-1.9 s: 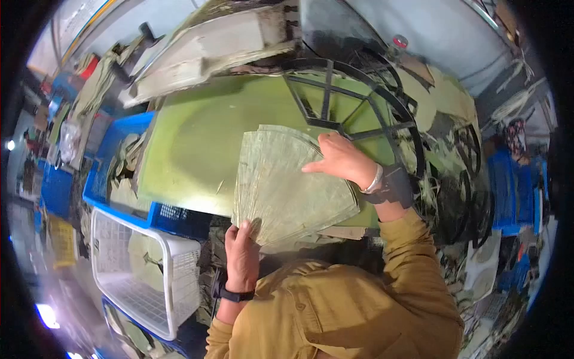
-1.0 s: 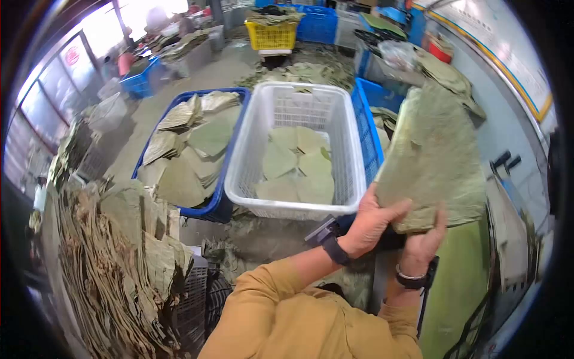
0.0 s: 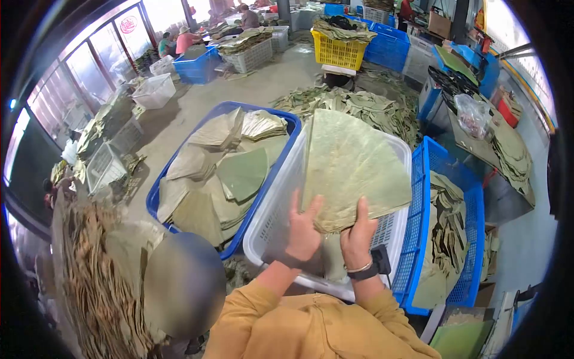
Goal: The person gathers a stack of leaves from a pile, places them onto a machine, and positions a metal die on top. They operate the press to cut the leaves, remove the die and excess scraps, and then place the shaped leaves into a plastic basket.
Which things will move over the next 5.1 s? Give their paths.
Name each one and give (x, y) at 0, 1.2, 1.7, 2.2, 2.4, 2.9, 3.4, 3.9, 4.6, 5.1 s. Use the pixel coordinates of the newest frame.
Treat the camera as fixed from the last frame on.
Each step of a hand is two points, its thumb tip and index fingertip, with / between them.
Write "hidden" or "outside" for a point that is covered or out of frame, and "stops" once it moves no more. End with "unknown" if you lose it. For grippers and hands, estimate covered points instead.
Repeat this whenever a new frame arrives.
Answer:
wide fan-shaped cut leaf stack: (352, 169) (245, 159) (236, 156) (236, 156) (236, 156) hidden hidden hidden hidden hidden
large folded lotus leaf stack: hidden hidden hidden (84, 288) (84, 288) (84, 288) (92, 300) (124, 321) (127, 253) (453, 125)
left hand: (314, 215)/(320, 195) (263, 155)/(261, 145) (275, 174)/(268, 166) (190, 318)/(184, 312) outside/(148, 356) unknown
right hand: (364, 201)/(370, 193) (305, 225)/(307, 226) (306, 237)/(306, 237) (246, 276)/(245, 271) (130, 298)/(125, 290) unknown

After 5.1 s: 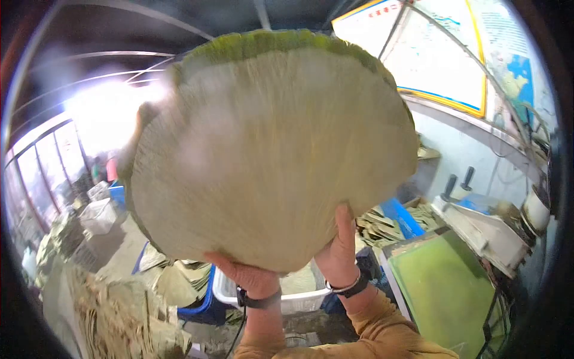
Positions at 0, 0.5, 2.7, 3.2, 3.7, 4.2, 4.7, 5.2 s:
large folded lotus leaf stack: (274, 153) (397, 180) hidden hidden (418, 301) (443, 327) (445, 320) (446, 321)
left hand: (204, 255)/(221, 219) (384, 230)/(392, 226) unknown
right hand: (338, 210)/(329, 190) (415, 224)/(422, 220) unknown

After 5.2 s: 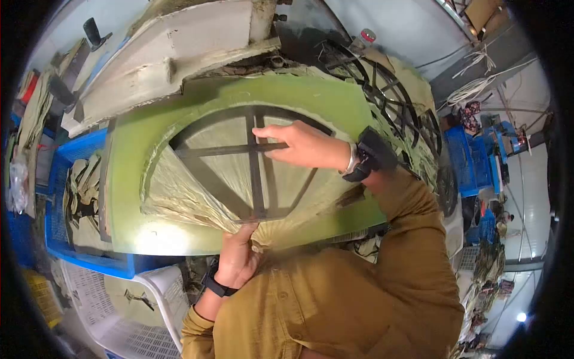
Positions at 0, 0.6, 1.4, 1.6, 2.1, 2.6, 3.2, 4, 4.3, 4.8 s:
large folded lotus leaf stack: (247, 175) (256, 167) (242, 167) (242, 167) (242, 167) (242, 167) (242, 167) (242, 167) (242, 167) (258, 166)
black fan-shaped metal die with cross brace: (253, 154) (260, 157) (256, 158) (257, 157) (259, 160) (333, 173) stops
blue and white press swing head: (170, 58) (170, 58) (170, 58) (177, 59) (172, 70) (196, 121) (253, 124) (220, 135) (209, 33) (209, 33)
left hand: (253, 219)/(259, 214) (274, 242)/(280, 228) (45, 135)/(34, 130) (49, 76)/(51, 75) (34, 129)/(39, 127) (45, 205)/(54, 179) (166, 264)/(181, 263) (70, 237)/(94, 219) (92, 243)/(97, 236) (179, 183)/(186, 191)
right hand: (270, 152)/(254, 129) (284, 158)/(264, 138) (283, 160)/(260, 138) (281, 158)/(260, 139) (281, 161)/(262, 142) (279, 341)/(262, 277) (393, 225)/(379, 220) (299, 279)/(286, 266) (249, 289)/(254, 256) (259, 259)/(262, 222)

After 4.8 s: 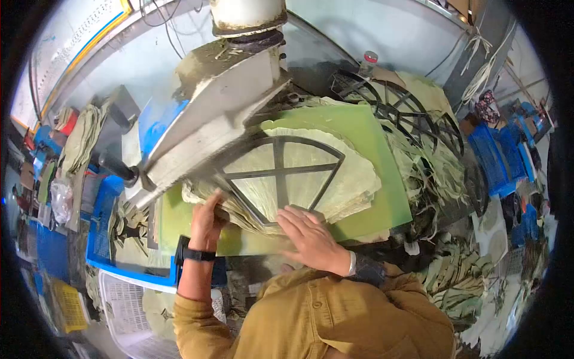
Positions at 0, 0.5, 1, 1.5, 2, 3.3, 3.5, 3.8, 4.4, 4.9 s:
large folded lotus leaf stack: (283, 181) (339, 179) (339, 179) (339, 179) (339, 179) (242, 256) (217, 291) (200, 314) (166, 345) (149, 318)
lotus leaf edge scraps: hidden (270, 168) (515, 226) hidden hidden hidden hidden hidden hidden hidden
black fan-shaped metal die with cross brace: (280, 175) (280, 175) (314, 172) (288, 172) (269, 197) (272, 170) (305, 151) (278, 186) hidden hidden
left hand: (219, 194)/(224, 201) (254, 232)/(226, 211) (312, 206)/(306, 204) (288, 226)/(276, 217) (264, 249)/(253, 236) (236, 287)/(231, 278) (222, 319)/(217, 311) (208, 338)/(205, 330) outside (154, 335)/(153, 335)
right hand: (282, 252)/(281, 217) (310, 243)/(310, 221) (491, 259)/(502, 258) (494, 252)/(503, 246) (309, 213)/(309, 205) (311, 177)/(302, 161) (327, 156)/(321, 145) (250, 209)/(245, 196) (142, 302)/(127, 291) (133, 274)/(121, 267)

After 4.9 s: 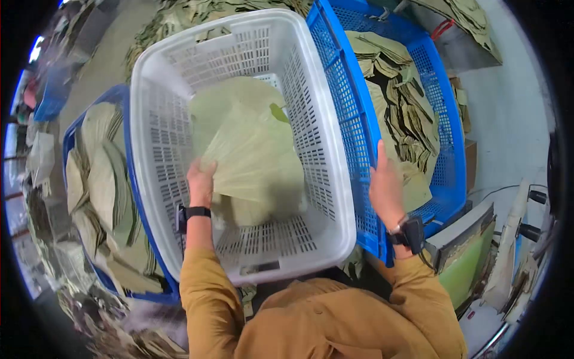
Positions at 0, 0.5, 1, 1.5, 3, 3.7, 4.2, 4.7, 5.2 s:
large folded lotus leaf stack: (251, 157) (270, 146) (251, 148) stops
left hand: (214, 165)/(210, 158) (254, 133)/(244, 128) (290, 175)/(292, 171) (249, 350)/(247, 344) outside outside outside outside outside
right hand: (374, 171)/(383, 142) (378, 170)/(388, 146) (380, 170)/(382, 142) (362, 181)/(357, 159) outside unknown

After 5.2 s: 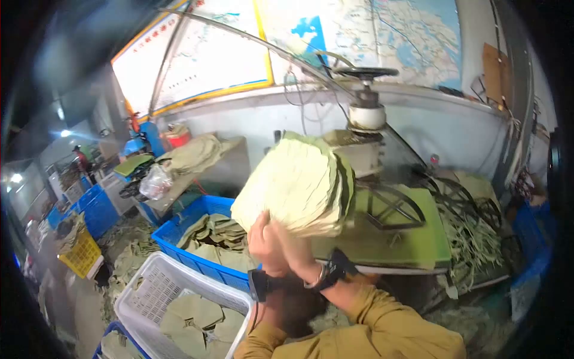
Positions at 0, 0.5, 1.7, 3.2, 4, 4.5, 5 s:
smaller folded lotus leaf stack: (296, 188) (324, 189) (339, 210) (379, 224) (380, 218) (365, 218) (365, 216)
black fan-shaped metal die with cross brace: (392, 208) (392, 208) (417, 195) (449, 198) stops
black fan-shaped metal die with cross brace: hidden hidden (498, 205) (495, 219) (448, 183) (374, 191) (375, 199)
left hand: (278, 225)/(272, 222) (308, 232)/(303, 220) (339, 234)/(332, 226) (372, 234)/(370, 238) (371, 232)/(370, 235) (364, 231)/(364, 233) (360, 243)/(355, 237)
right hand: (273, 231)/(278, 215) (339, 232)/(340, 219) (415, 209)/(416, 200) (492, 220)/(493, 218) (461, 192)/(460, 189) (382, 205)/(376, 195) (381, 214)/(375, 204)

